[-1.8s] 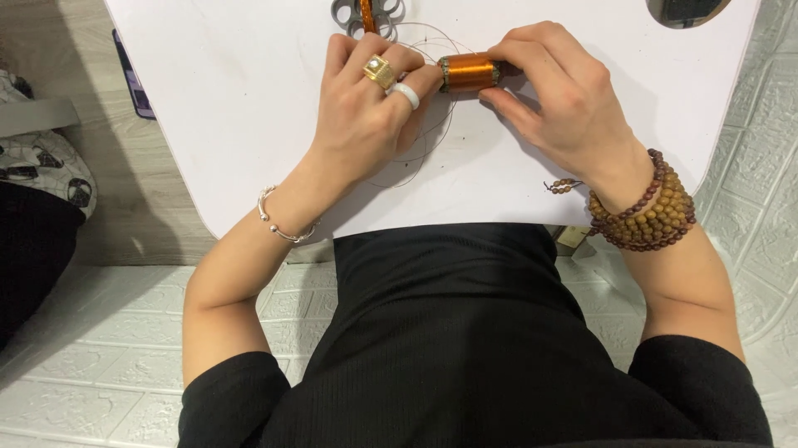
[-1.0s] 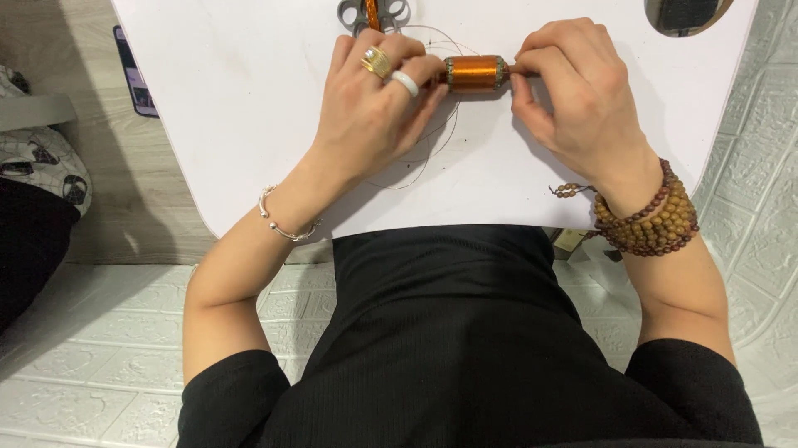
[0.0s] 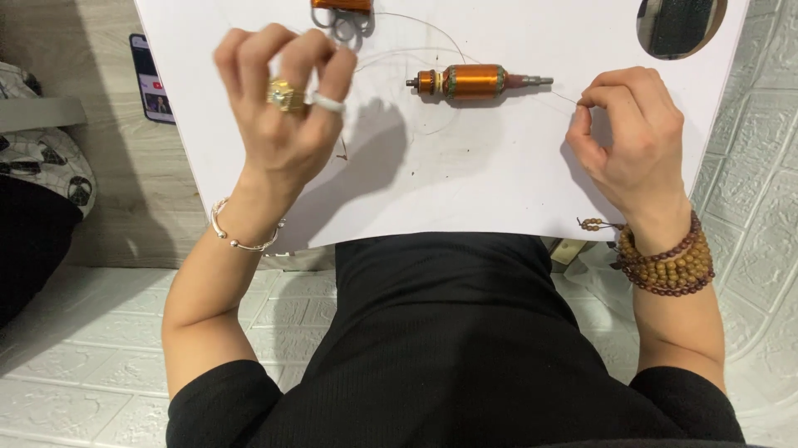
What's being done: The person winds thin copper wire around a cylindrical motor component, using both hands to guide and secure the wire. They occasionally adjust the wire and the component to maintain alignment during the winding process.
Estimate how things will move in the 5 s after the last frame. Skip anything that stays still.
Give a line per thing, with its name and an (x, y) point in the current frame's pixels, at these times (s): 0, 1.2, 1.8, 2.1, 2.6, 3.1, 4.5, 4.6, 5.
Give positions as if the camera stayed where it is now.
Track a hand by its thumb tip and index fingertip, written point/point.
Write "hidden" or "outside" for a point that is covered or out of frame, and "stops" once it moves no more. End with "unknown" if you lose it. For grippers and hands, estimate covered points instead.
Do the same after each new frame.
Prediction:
copper-wound motor armature: (475, 82) (476, 87) (491, 83) (491, 84) (482, 90) (505, 115) (510, 119) (509, 119) (445, 117)
gray multi-ring spool with copper wire: (342, 7) (338, 13) (313, 5) (304, 30) (314, 52) (312, 47) (304, 55) stops
thin loose copper wire strand: (405, 51) (431, 43) (398, 76) (388, 96) (380, 60) (386, 93) hidden hidden hidden
left hand: (322, 32)/(338, 54) (394, 87)/(400, 68) (331, 74)/(343, 62) (319, 63)/(327, 63) (310, 40)/(319, 34) (280, 70)/(291, 48) (485, 123)/(476, 104) (469, 109)/(478, 100) (424, 118)/(421, 90)
right hand: (591, 104)/(589, 103) (549, 71)/(548, 74) (559, 77)/(557, 77) (548, 92)/(549, 87) (543, 91)/(541, 84) (571, 107)/(571, 98) unknown

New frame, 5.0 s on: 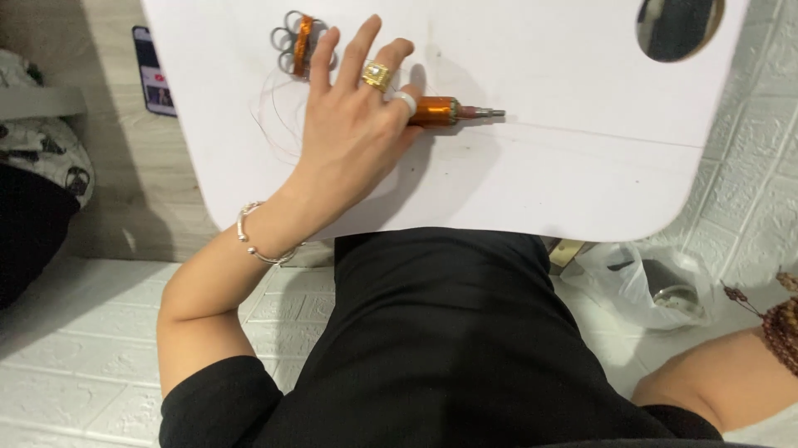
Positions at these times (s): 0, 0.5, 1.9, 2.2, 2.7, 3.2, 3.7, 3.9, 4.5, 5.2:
copper-wound motor armature: (434, 111) (387, 110) (383, 105) (378, 105) (380, 104) (375, 102) (379, 105) (382, 104) (380, 104) (373, 105)
thin loose copper wire strand: hidden hidden (467, 89) (467, 89) (467, 89) (467, 89) (467, 89) (467, 89) (467, 89) (312, 89)
left hand: (414, 113)/(410, 84) (369, 119)/(352, 107) (296, 143)/(276, 128) (331, 121)/(333, 126) (342, 127)/(333, 128) (341, 109)/(336, 109) (340, 117)/(337, 107) (342, 118)/(341, 109) (338, 114)/(334, 103) (337, 117)/(330, 111)

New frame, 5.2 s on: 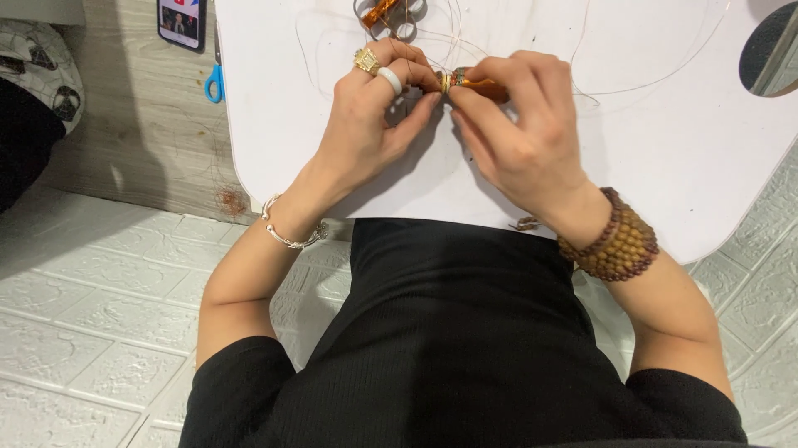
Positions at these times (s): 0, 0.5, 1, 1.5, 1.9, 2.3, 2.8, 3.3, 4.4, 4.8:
copper-wound motor armature: (484, 86) (477, 86) (478, 88) (479, 88) (483, 91) (485, 89) (483, 89) (486, 89) (495, 89) (506, 91)
thin loose copper wire strand: (451, 56) (436, 64) (432, 62) (432, 63) (413, 102) (374, 91) (363, 119) (413, 136) (399, 91) (608, 99)
left hand: (436, 90)/(432, 82) (431, 92)/(425, 89) (415, 96)/(418, 93) (432, 101)/(417, 104) (392, 84)/(383, 96) (330, 77)/(310, 88) (246, 57)/(217, 39) (407, 104)/(416, 81) (327, 91)/(347, 79) (510, 125)/(512, 113)
right hand: (453, 98)/(463, 87) (447, 86)/(448, 87) (446, 96)/(446, 96) (445, 99)/(447, 101) (450, 98)/(452, 101) (453, 99)/(455, 100) (455, 98)/(457, 101) (452, 101)/(455, 102) (540, 109)/(551, 70) (602, 108)/(607, 104)

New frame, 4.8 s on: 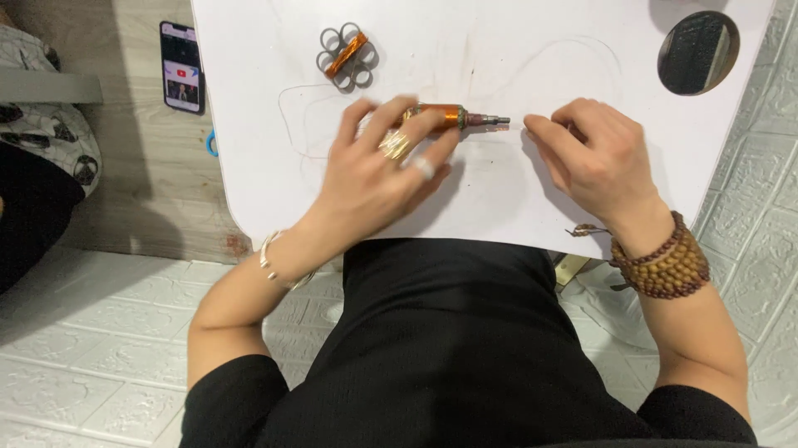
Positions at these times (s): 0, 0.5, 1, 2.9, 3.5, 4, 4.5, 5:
copper-wound motor armature: (439, 117) (455, 117) (447, 110) (447, 110) (447, 110) (447, 110) (447, 110) (448, 93)
thin loose copper wire strand: (536, 115) (598, 134) (599, 124) (402, 74) (403, 57) (569, 129) (414, 53) (417, 42)
left hand: (447, 144)/(443, 134) (436, 116)/(443, 104) (363, 113)/(368, 116) (296, 57)/(315, 66) (278, 40)/(316, 29) (237, 29)/(215, 66) (241, 2)/(237, 37) (244, 9)/(260, 24)
right hand: (533, 123)/(536, 119) (691, 148)/(680, 149) (694, 129)/(685, 127) (602, 161)/(609, 144) (533, 113)/(537, 104) (726, 144)/(725, 130) (552, 137)/(618, 80) (493, 115)/(499, 92)

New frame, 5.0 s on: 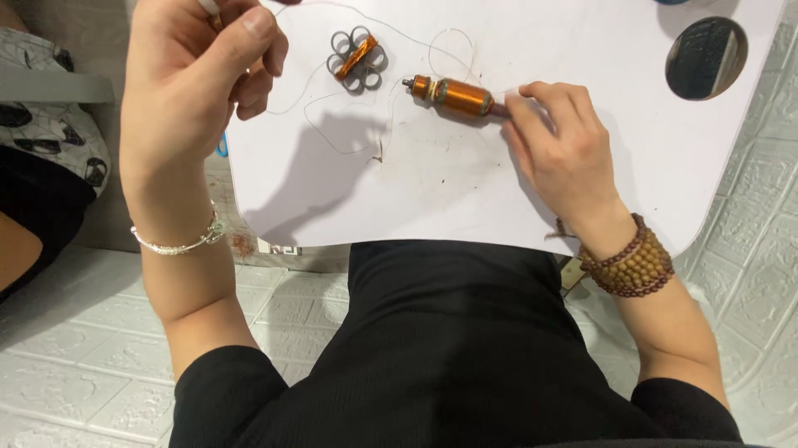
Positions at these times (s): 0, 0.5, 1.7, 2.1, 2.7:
copper-wound motor armature: (464, 98) (483, 122) stops
thin loose copper wire strand: (434, 47) (426, 63) (590, 155) (547, 126) (466, 71)
left hand: (266, 13)/(281, 28) (267, 16)/(290, 11) (282, 10)/(277, 27) (353, 65)/(357, 34) (409, 77)/(414, 64)
right hand: (505, 120)/(512, 98) (750, 332)/(764, 314) (661, 168)/(665, 172) unknown

